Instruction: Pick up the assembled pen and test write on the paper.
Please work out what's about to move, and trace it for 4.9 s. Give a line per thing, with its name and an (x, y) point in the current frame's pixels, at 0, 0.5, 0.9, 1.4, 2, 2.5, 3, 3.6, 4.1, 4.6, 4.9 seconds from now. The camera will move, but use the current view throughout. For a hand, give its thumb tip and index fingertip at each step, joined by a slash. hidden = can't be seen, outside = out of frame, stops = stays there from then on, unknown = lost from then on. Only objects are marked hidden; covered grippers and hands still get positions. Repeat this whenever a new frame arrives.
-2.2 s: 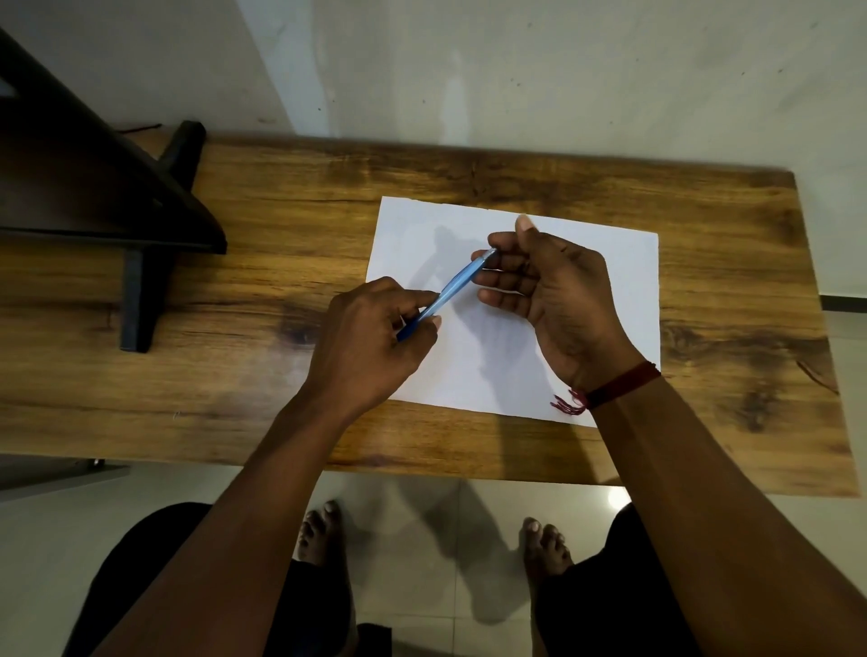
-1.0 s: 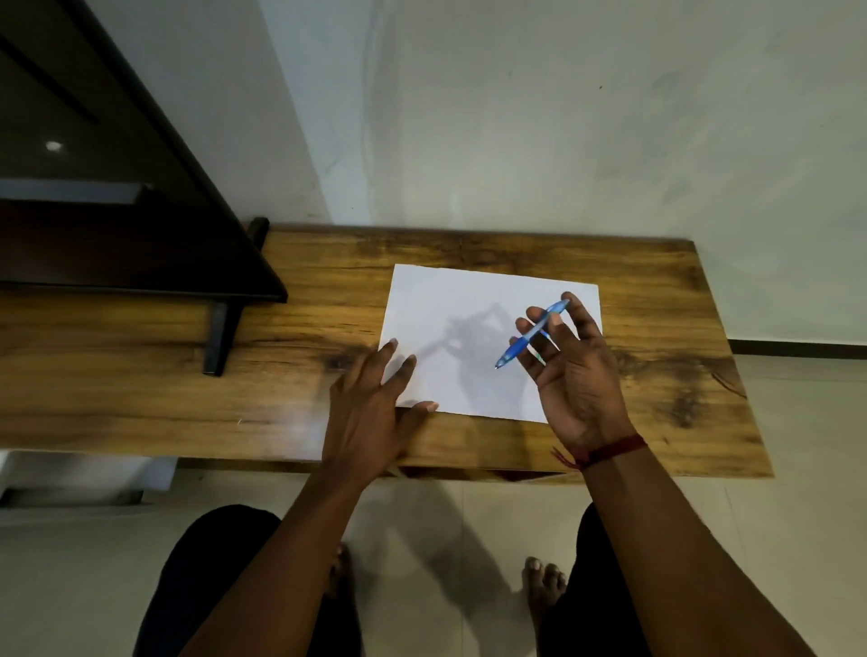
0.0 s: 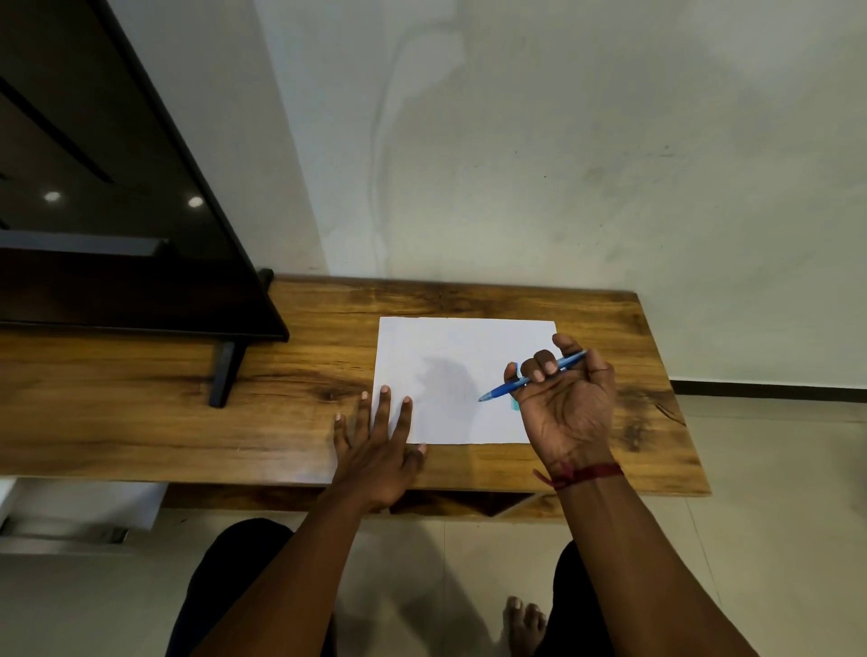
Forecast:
blue pen: (532, 377) (535, 358) (548, 356) (545, 343) (532, 344) (526, 348) (512, 345) (513, 351) (515, 350) (534, 340) (540, 349)
left hand: (423, 445)/(404, 394) (424, 449)/(403, 395) (424, 450)/(403, 397) (428, 448)/(409, 397) (428, 449)/(392, 391) (447, 368)/(408, 312) (439, 369)/(407, 318) (443, 369)/(410, 320) (445, 363)/(412, 316) (443, 354)/(418, 311) (442, 353)/(417, 314)
right hand: (579, 346)/(552, 342) (587, 322)/(552, 311) (597, 324)/(564, 314) (593, 314)/(567, 297) (571, 313)/(543, 292) (566, 312)/(530, 298) (547, 310)/(514, 290) (547, 317)/(521, 299) (551, 316)/(525, 297) (575, 297)/(542, 288) (571, 317)/(542, 302)

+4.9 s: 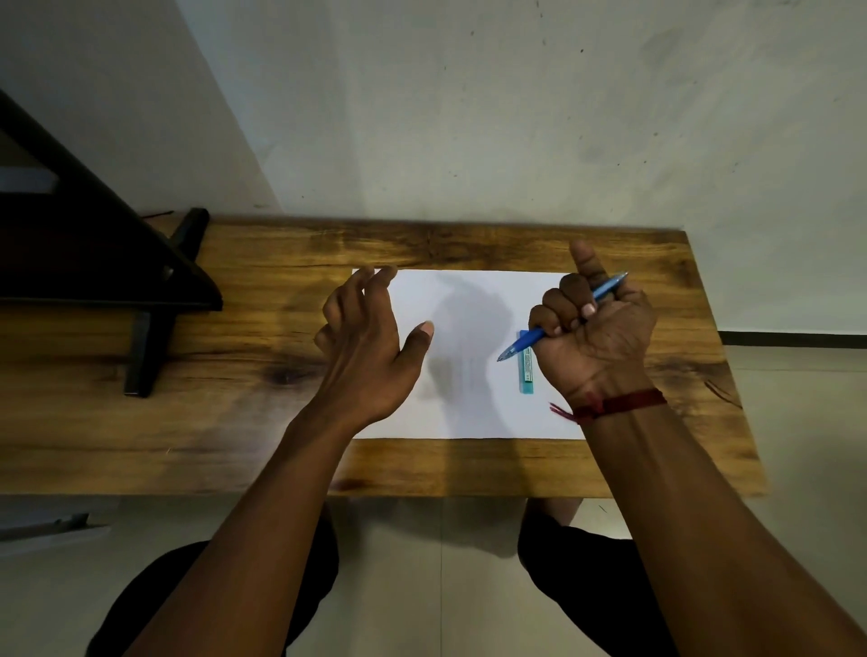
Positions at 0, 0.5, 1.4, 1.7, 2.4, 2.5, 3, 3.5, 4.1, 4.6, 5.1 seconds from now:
blue pen: (562, 317) (559, 314) (555, 317) (560, 312) (580, 303) (586, 302) (589, 305) (587, 308) (561, 307) (565, 303) (540, 291)
left hand: (426, 324)/(391, 270) (427, 326)/(397, 276) (427, 329)/(398, 280) (428, 322)/(398, 272) (435, 313)/(400, 259) (437, 312)/(403, 256) (438, 314)/(406, 256) (432, 317)/(397, 262) (423, 321)/(392, 267) (420, 319)/(384, 263) (415, 320)/(379, 265)
right hand: (609, 271)/(569, 251) (617, 257)/(558, 241) (609, 259)/(560, 241) (616, 249)/(569, 231) (640, 235)/(586, 210) (642, 239)/(589, 208) (660, 237)/(592, 207) (651, 232)/(596, 210) (619, 236)/(568, 214) (637, 229)/(572, 214) (549, 278)/(542, 219)

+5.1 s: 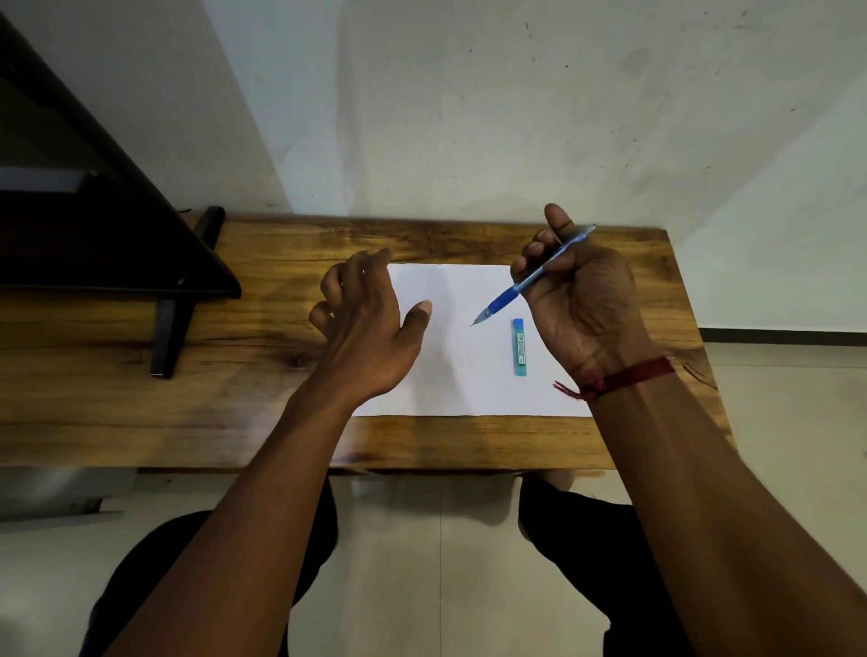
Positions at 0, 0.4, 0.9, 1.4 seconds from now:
blue pen: (534, 276) (500, 276) (457, 331) (459, 336)
left hand: (421, 304)/(389, 254) (390, 311)/(377, 281) (404, 345)/(401, 307) (408, 370)/(408, 316)
right hand: (541, 264)/(535, 212) (498, 252)/(493, 243) (446, 308)/(462, 298) (449, 315)/(466, 298)

